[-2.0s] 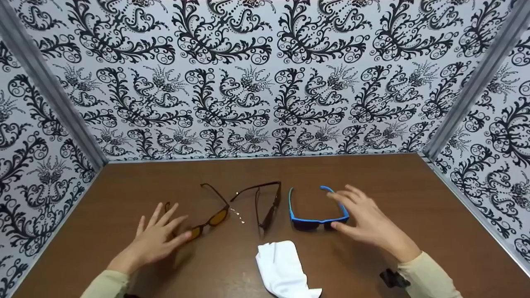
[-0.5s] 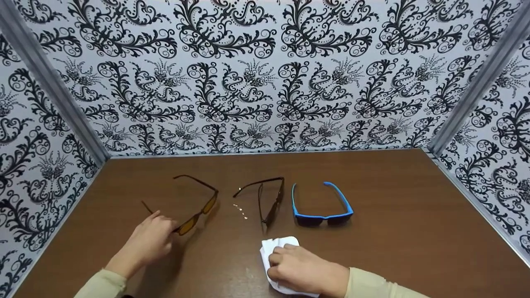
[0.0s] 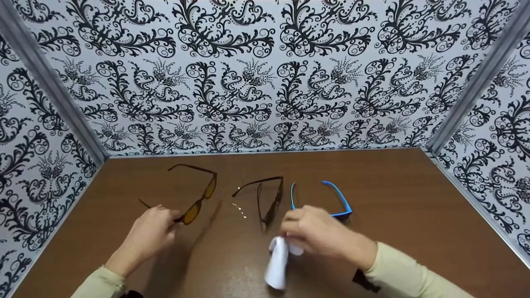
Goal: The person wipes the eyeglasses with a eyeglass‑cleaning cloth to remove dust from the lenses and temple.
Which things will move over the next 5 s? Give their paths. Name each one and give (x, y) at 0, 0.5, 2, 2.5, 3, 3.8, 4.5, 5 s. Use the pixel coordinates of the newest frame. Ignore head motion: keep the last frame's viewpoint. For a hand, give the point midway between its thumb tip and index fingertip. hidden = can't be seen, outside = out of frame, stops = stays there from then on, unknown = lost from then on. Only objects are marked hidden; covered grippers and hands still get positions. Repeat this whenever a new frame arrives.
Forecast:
brown sunglasses with amber lenses: (202, 199) (231, 190) (277, 172) (281, 173) (281, 179) (281, 178) (283, 178) (286, 184)
white cleaning cloth: (279, 259) (286, 228) (276, 194) (279, 210) (275, 218) (286, 207) (286, 201) (289, 216)
left hand: (182, 230) (212, 220) (265, 208) (264, 208) (259, 214) (259, 215) (267, 213) (264, 218)
right hand: (287, 242) (293, 209) (275, 188) (276, 203) (273, 207) (285, 199) (283, 193) (287, 202)

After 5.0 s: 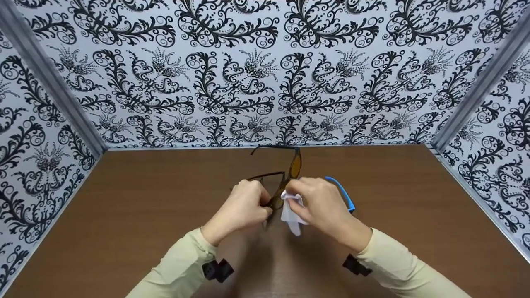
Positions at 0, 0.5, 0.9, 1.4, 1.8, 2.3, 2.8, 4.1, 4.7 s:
brown sunglasses with amber lenses: (289, 180) (289, 181) (287, 177) (290, 180) (289, 188) (289, 193) stops
white cleaning cloth: (291, 213) (289, 217) (283, 209) (282, 209) (294, 213) (309, 193) (296, 205) (301, 201) (303, 200)
left hand: (266, 214) (264, 214) (264, 211) (264, 211) (264, 217) (256, 219) (260, 219) stops
right hand: (290, 199) (289, 202) (282, 200) (285, 199) (297, 203) (314, 181) (300, 194) (303, 187) (307, 187)

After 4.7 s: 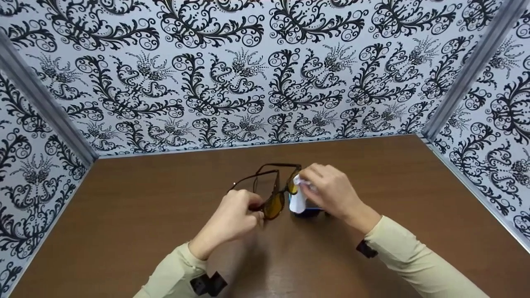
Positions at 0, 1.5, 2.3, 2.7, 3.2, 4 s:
white cleaning cloth: (298, 197) (301, 202) (297, 205) stops
right hand: (301, 184) (307, 191) (303, 195) (302, 196) (302, 197) (303, 193)

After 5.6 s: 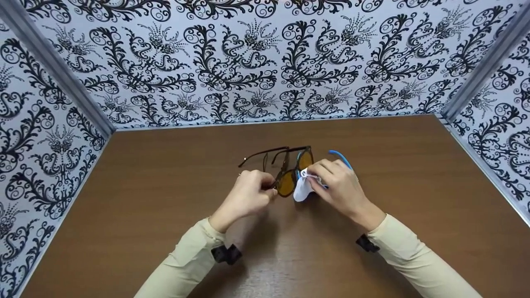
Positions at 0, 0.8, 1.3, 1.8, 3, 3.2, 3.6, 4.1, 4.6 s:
brown sunglasses with amber lenses: (296, 170) (293, 154) (296, 150) (292, 134) (293, 132) (290, 137) (293, 144) (296, 149) (298, 153)
white cleaning cloth: (302, 187) (302, 187) (297, 189) (290, 180) (281, 163) (277, 162) (277, 177) (278, 172) (281, 174)
left hand: (274, 195) (278, 185) (283, 181) (278, 171) (266, 168) (269, 170) (273, 174) (277, 181) (280, 184)
right hand: (309, 177) (309, 177) (306, 173) (304, 159) (287, 152) (282, 153) (276, 165) (280, 164) (282, 167)

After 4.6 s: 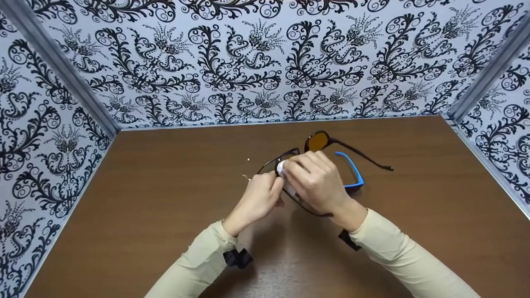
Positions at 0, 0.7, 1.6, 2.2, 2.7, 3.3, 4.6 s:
brown sunglasses with amber lenses: (302, 154) (303, 158) (302, 161) (303, 162) (303, 165) (306, 164) (301, 158)
white cleaning cloth: (285, 175) (288, 181) (288, 187) (289, 183) (290, 184) (294, 185) (319, 158)
right hand: (286, 169) (290, 172) (292, 179) (291, 175) (294, 177) (298, 179) (326, 148)

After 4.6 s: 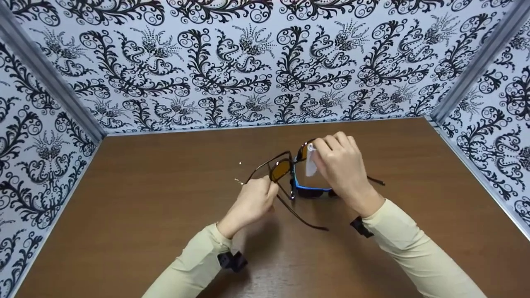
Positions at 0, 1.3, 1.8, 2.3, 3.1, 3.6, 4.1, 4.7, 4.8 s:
brown sunglasses with amber lenses: (294, 161) (295, 164) (295, 163) (295, 166) (296, 165) (290, 157) (267, 160) (267, 154) (269, 155)
white cleaning cloth: (311, 161) (309, 173) (303, 168) (312, 168) (310, 168) (304, 164) (340, 144) (334, 177) (331, 181)
left hand: (275, 192) (276, 196) (277, 196) (277, 197) (276, 197) (268, 189) (247, 189) (246, 184) (247, 184)
right hand: (318, 151) (314, 161) (312, 157) (321, 157) (320, 158) (320, 155) (359, 136) (349, 162) (343, 166)

